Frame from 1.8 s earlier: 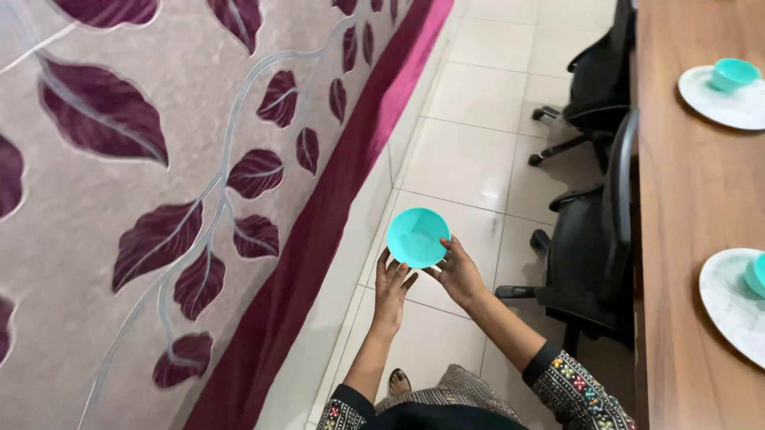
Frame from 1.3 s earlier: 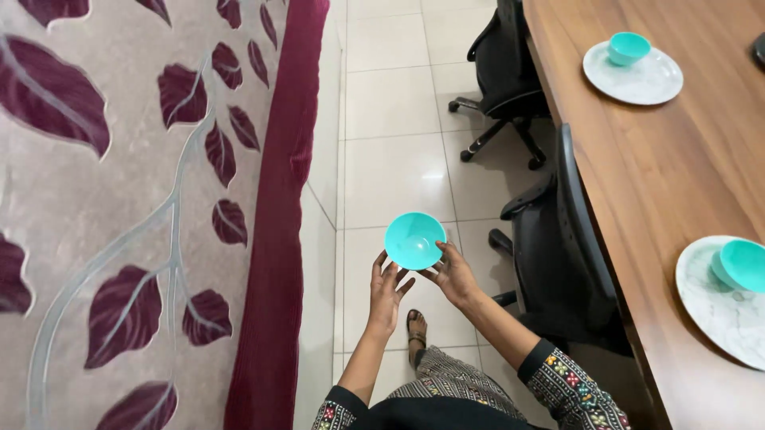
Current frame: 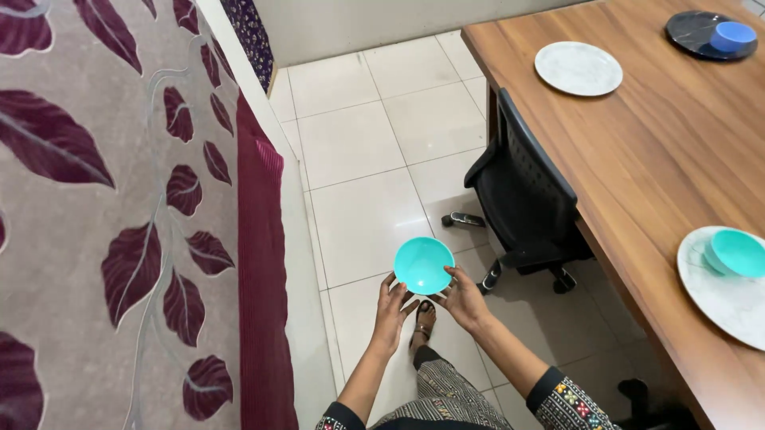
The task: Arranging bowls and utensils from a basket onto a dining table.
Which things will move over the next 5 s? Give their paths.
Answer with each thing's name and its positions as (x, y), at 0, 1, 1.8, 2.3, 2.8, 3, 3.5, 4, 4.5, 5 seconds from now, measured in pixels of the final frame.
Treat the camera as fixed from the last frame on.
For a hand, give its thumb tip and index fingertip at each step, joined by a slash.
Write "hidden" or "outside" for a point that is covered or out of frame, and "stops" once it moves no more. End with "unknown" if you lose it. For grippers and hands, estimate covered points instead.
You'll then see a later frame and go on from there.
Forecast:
teal plastic bowl: (424, 265) (428, 43) (541, 20) (575, 50) (575, 52) (576, 51) (575, 48) (575, 48) (575, 48) hidden
left hand: (402, 285)/(400, 273) (404, 37)/(409, 39) outside/(535, 4) (568, 30)/(566, 40) (568, 36)/(565, 49) (566, 38)/(565, 47) (575, 12)/outside (553, 31)/(574, 22) (477, 115)/(505, 112) (463, 213)/(493, 223)
right hand: (449, 269)/(444, 266) (448, 43)/(442, 54) (555, 41)/(553, 39) (585, 66)/(585, 66) (586, 62)/(586, 65) (587, 59)/(586, 63) (583, 60)/(586, 69) (571, 58)/(576, 65) (483, 152)/(490, 159) (449, 246)/(456, 257)

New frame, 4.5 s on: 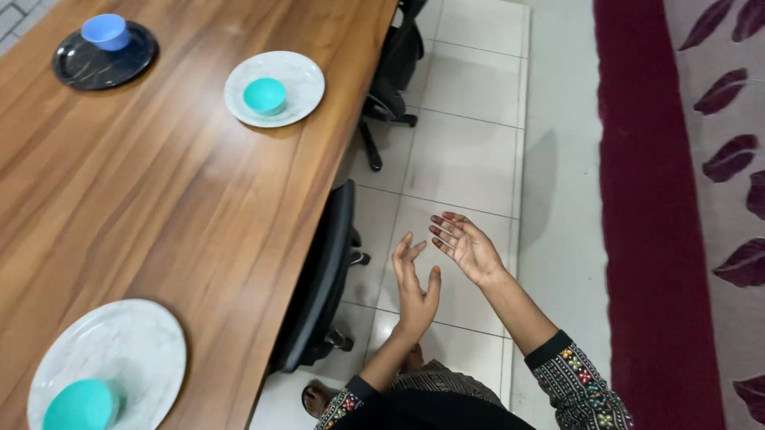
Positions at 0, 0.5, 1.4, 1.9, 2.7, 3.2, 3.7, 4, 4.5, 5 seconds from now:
left hand: (435, 270)/(416, 239) (512, 178)/(504, 145) (541, 18)/outside outside outside outside outside outside outside outside
right hand: (456, 223)/(445, 219) (539, 158)/(531, 155) outside outside outside outside outside outside outside outside

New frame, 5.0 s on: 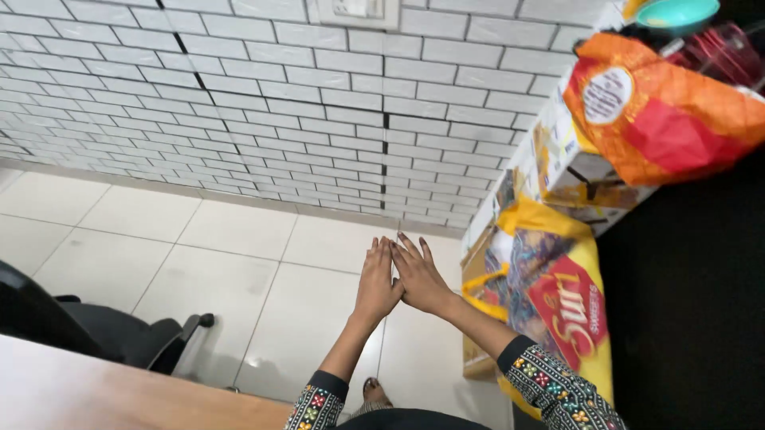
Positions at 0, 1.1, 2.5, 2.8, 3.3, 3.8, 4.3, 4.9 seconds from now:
left hand: (399, 277)/(385, 240) (234, 131)/(200, 123) outside outside outside outside outside outside
right hand: (399, 280)/(390, 239) (234, 139)/(206, 120) outside outside outside outside outside outside

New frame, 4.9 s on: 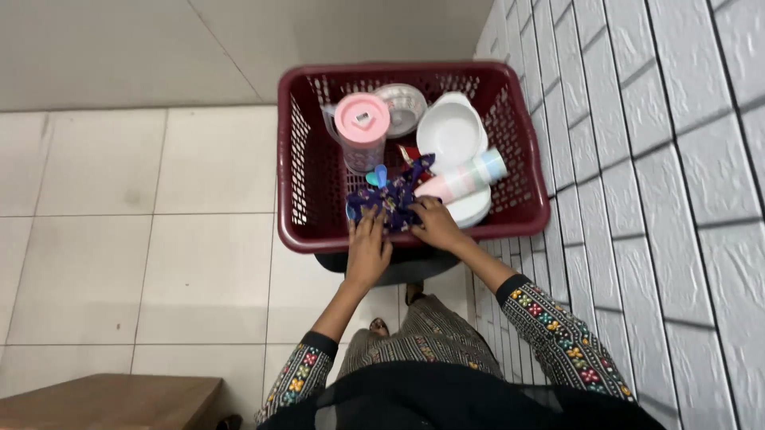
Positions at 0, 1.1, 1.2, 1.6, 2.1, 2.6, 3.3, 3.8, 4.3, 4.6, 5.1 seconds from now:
purple floral cloth: (392, 198) (411, 135) (442, 119) (386, 185) (439, 171) (450, 189) (485, 196) (435, 179) (397, 213) (389, 202) (372, 230)
teal plastic spoon: hidden hidden hidden hidden hidden hidden (403, 214) (387, 172) (371, 209) (357, 240) (345, 240)
left hand: (387, 240)/(381, 211) (385, 200)/(387, 180) (365, 194)/(370, 173) (359, 173)/(382, 169) (402, 189)/(408, 174) (414, 189)/(415, 187) (391, 220)/(391, 212) (378, 197)/(384, 188) (369, 239)/(382, 232) (337, 253)/(362, 252) (349, 259)/(332, 227)
right hand: (413, 228)/(409, 203) (465, 87)/(456, 90) (496, 79)/(493, 75) (376, 217)/(404, 161) (449, 158)/(436, 151) (472, 177)/(471, 168) (493, 191)/(489, 186) (441, 183)/(440, 176) (384, 214)/(380, 196) (382, 195)/(370, 185) (379, 207)/(360, 205)

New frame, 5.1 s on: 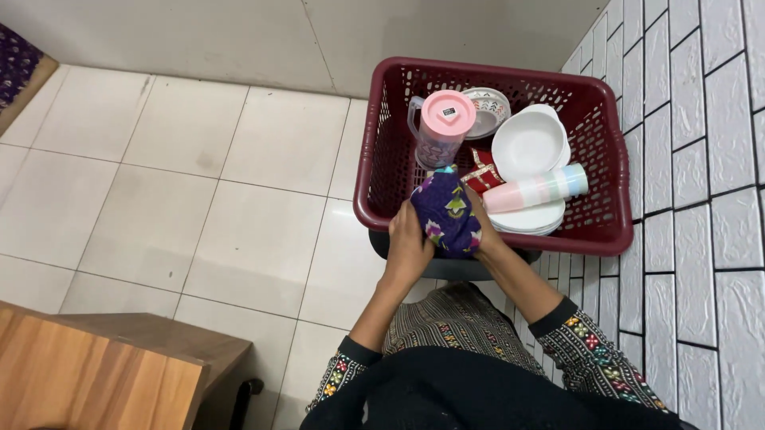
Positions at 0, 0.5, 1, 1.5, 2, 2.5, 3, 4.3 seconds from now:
purple floral cloth: (446, 214) (488, 170) (417, 233) (468, 221) (478, 213) (474, 218) (497, 177) (400, 199)
teal plastic spoon: (428, 213) (415, 212) (387, 191) (396, 195) (407, 188) (426, 194) (431, 162) (375, 185)
teal plastic spoon: (444, 178) (444, 178) (444, 178) (444, 178) (444, 178) (442, 188) (461, 164) (386, 157)
left hand: (430, 232)/(420, 196) (423, 229)/(424, 211) (392, 205)/(405, 197) (398, 193)/(405, 188) (408, 185)/(412, 182) (429, 190)/(431, 189) (442, 165)/(439, 171) (375, 176)/(385, 175)
right hand: (464, 188)/(443, 184) (506, 155)/(492, 144) (420, 244)/(411, 230) (484, 205)/(477, 193) (474, 189)/(471, 186) (463, 199)/(464, 201) (500, 168)/(490, 165) (394, 218)/(392, 176)

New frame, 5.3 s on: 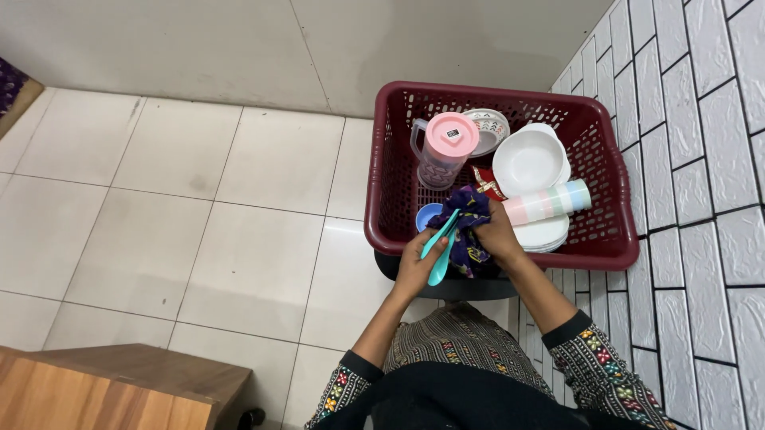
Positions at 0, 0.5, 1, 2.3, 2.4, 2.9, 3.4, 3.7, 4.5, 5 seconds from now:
purple floral cloth: (466, 227) (473, 215) (469, 198) (505, 169) (482, 180) (495, 179) (500, 193) (523, 165) (550, 162) (515, 239)
teal plastic spoon: (439, 235) (441, 231) (447, 188) (438, 191) (443, 189) (448, 193) (471, 213) (457, 212) (440, 263) (434, 237)
teal plastic spoon: (441, 259) (445, 254) (460, 211) (442, 187) (448, 189) (458, 178) (469, 191) (469, 197) (443, 239) (435, 226)
left hand: (445, 238)/(449, 241) (448, 233)/(454, 238) (454, 195)/(458, 195) (457, 183)/(455, 186) (475, 192)/(470, 185) (473, 198)/(474, 191) (493, 204)/(487, 202) (479, 202)/(472, 203) (436, 236)/(448, 239) (443, 223)/(438, 212)
right hand: (462, 220)/(457, 203) (470, 211)/(470, 196) (474, 214)/(469, 188) (502, 172)/(509, 143) (485, 192)/(494, 157) (484, 196)/(499, 163) (494, 205)/(492, 195) (523, 167)/(518, 162) (559, 147)/(559, 138) (520, 231)/(515, 213)

